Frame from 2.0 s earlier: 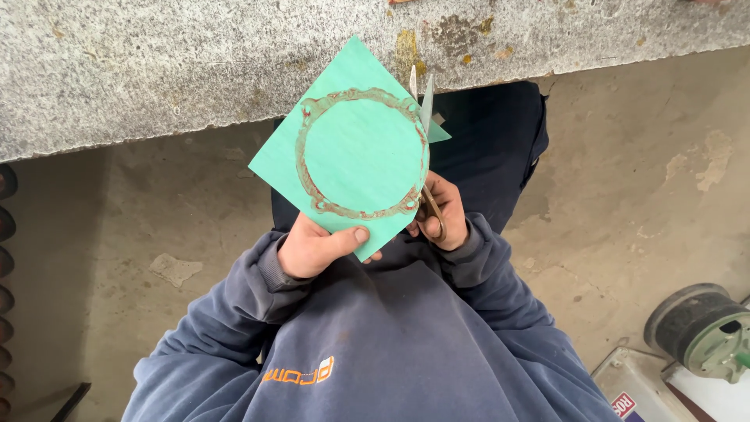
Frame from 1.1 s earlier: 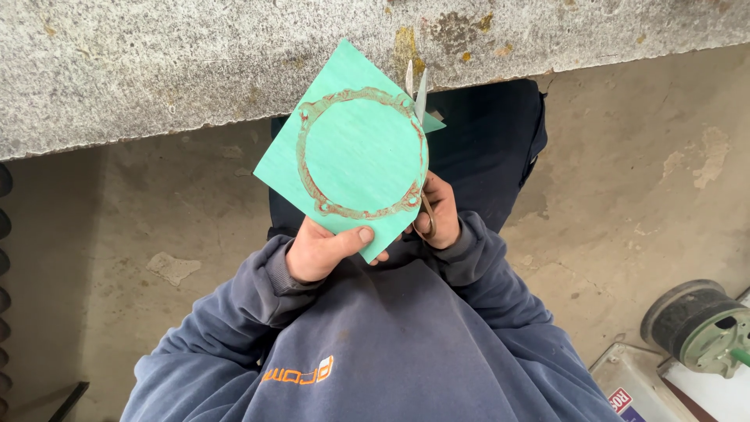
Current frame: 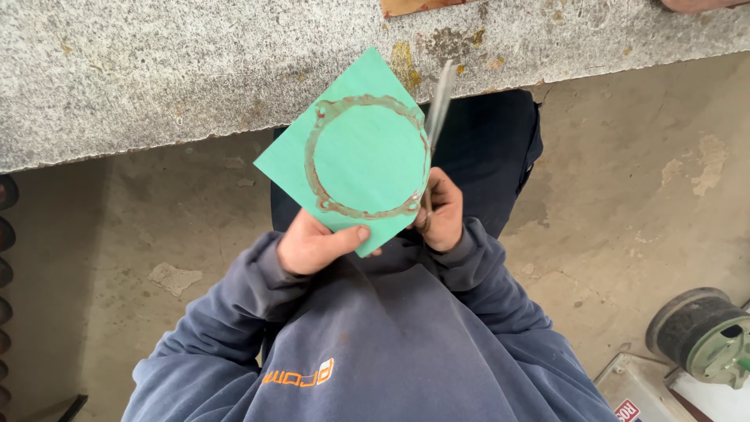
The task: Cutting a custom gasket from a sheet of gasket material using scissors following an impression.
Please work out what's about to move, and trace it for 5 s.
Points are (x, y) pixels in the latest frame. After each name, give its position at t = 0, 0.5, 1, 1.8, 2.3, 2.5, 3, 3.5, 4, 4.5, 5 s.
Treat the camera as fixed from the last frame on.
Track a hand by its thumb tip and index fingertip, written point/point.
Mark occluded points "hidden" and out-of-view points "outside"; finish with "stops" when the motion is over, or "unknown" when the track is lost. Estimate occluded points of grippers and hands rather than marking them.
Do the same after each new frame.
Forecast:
green gasket sheet: (357, 156) (354, 192) (383, 158) (370, 102) (369, 106) (368, 108) (369, 108) (367, 106) (358, 106) stops
brass-handled scissors: (431, 150) (507, 95) (556, 94) (441, 191) (422, 182) (421, 181) (420, 181) (418, 183) (413, 187) stops
left hand: (364, 231)/(377, 208) (309, 238)/(340, 216) (291, 244)/(302, 153) (303, 162)/(307, 120) (307, 159)/(311, 121) (306, 159)/(310, 121) (310, 159)/(322, 131) (304, 155)/(326, 140) (294, 148)/(316, 131) (291, 144)/(313, 127) (293, 143)/(317, 133)
right hand: (416, 213)/(409, 178) (457, 178)/(468, 122) (475, 142)/(504, 123) (429, 259)/(420, 206) (421, 254)/(408, 212) (419, 254)/(407, 212) (418, 253)/(409, 213) (414, 252)/(411, 216) (411, 257)/(409, 220) stops

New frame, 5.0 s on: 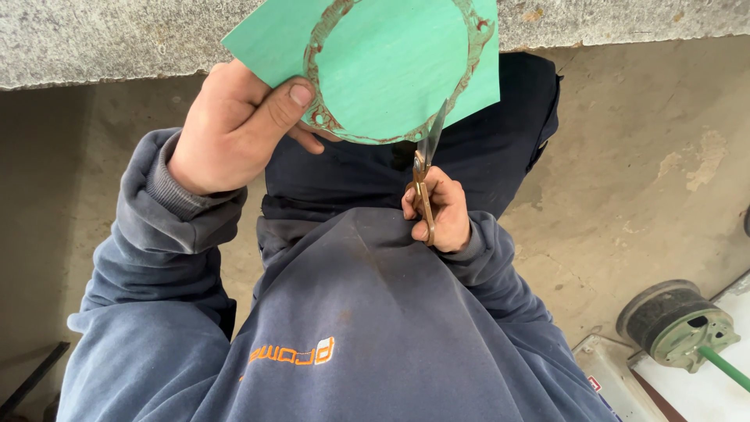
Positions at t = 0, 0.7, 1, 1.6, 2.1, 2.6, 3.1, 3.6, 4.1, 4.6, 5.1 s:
green gasket sheet: (383, 53) (395, 48) (391, 46) (389, 49) (385, 51) (382, 52) (384, 49) (387, 59) (383, 80) (378, 97) (377, 101)
left hand: (305, 86)/(333, 77) (310, 83)/(336, 81) (308, 81)/(334, 78) (306, 87)/(335, 82) (303, 86)/(330, 83) (302, 86)/(330, 89) (305, 86)/(326, 72) (313, 112)/(342, 115) (327, 151)/(354, 138) (341, 175)/(366, 161) (345, 178)/(368, 161)
right hand: (419, 236)/(413, 196) (412, 236)/(410, 199) (413, 236)/(409, 198) (413, 234)/(411, 198) (413, 235)/(411, 200) (414, 237)/(411, 203) (434, 237)/(414, 202) (448, 238)/(422, 207) (447, 233)/(421, 195) (439, 232)/(419, 191) (434, 230)/(419, 184)

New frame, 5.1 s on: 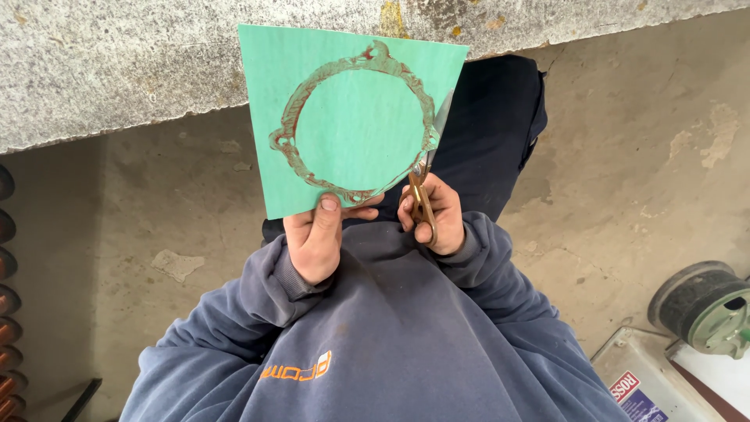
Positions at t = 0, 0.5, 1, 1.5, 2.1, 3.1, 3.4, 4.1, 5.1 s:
green gasket sheet: (349, 122) (347, 113) (337, 112) (332, 99) (329, 89) (346, 106) (345, 104) (334, 102) (320, 101)
left hand: (327, 197)/(349, 178) (320, 188)/(344, 171) (304, 183)/(326, 166) (289, 168)/(311, 147) (275, 154)/(300, 137) (292, 162)/(315, 148) (290, 161)/(313, 147) (274, 157)/(296, 138) (257, 153)/(285, 148)
right hand: (424, 237)/(409, 193) (422, 235)/(409, 197) (416, 238)/(412, 207) (415, 235)/(412, 207) (412, 233)/(412, 206) (420, 231)/(413, 199) (419, 232)/(413, 200) (411, 230)/(412, 203) (410, 232)/(411, 207)

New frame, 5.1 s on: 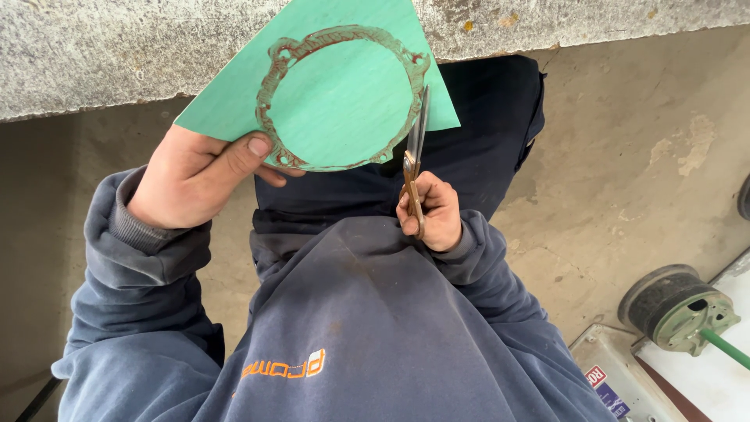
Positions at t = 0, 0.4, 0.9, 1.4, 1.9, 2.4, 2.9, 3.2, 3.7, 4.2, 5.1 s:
green gasket sheet: (334, 87) (326, 97) (344, 105) (367, 123) (370, 105) outside (324, 83) (336, 87) (333, 85) stops
brass-handled scissors: (410, 161) (408, 164) (416, 161) (433, 161) (436, 150) (379, 24) (427, 135) (422, 133) (417, 134) stops
left hand: (262, 140)/(291, 136) (256, 146)/(281, 143) (276, 148)/(302, 146) (305, 169)/(327, 158) (307, 151)/(328, 149) (136, 51)/(161, 11) (254, 136)/(286, 135) (265, 134)/(292, 132) (266, 127)/(288, 123) (261, 125)/(286, 125) (260, 125)/(281, 133)
right hand: (409, 229)/(408, 203) (413, 234)/(408, 204) (423, 231)/(407, 189) (426, 233)/(410, 189) (429, 225)/(421, 193) (388, 128)/(375, 92) (442, 212)/(416, 165) (441, 211)/(412, 163) (430, 214)/(411, 170) (424, 215)/(411, 175) (425, 212)/(408, 177)

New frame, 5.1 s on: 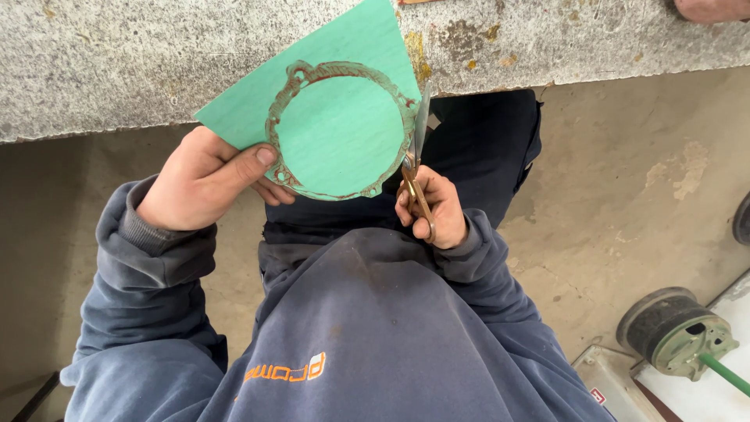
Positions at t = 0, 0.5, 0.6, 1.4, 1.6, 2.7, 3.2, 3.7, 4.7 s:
green gasket sheet: (332, 117) (342, 123) (345, 123) (348, 123) (350, 124) (361, 141) (353, 140) (335, 134) (298, 129)
brass-handled scissors: (410, 161) (423, 155) (426, 152) (425, 142) (428, 143) (434, 131) (429, 139) (417, 153) (402, 170)
left hand: (267, 151)/(286, 157) (284, 163)/(306, 172) (289, 163)/(311, 174) (298, 168)/(321, 182) (299, 170)/(324, 185) (323, 197)/(348, 201) (308, 192)/(331, 195) (278, 180)/(301, 183) (228, 150)/(255, 157)
right hand: (419, 234)/(405, 199) (457, 222)/(414, 190) (461, 219)/(414, 183) (451, 212)/(411, 172) (449, 214)/(405, 165) (428, 217)/(404, 173) (429, 220)/(402, 163) (425, 225)/(411, 191) (411, 235)/(408, 208)

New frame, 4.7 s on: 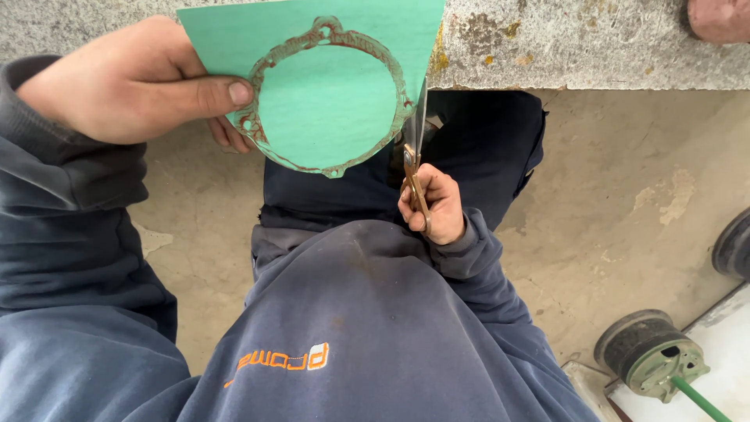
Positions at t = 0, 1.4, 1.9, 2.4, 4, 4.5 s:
green gasket sheet: (321, 84) hidden hidden (316, 65) hidden hidden
brass-handled scissors: (411, 155) (395, 165) (395, 169) (404, 165) (389, 175) (387, 176)
right hand: (414, 222)/(410, 195) (403, 227)/(406, 199) (407, 234)/(406, 204) (416, 236)/(400, 198) (401, 240)/(395, 207) (400, 240)/(395, 209)

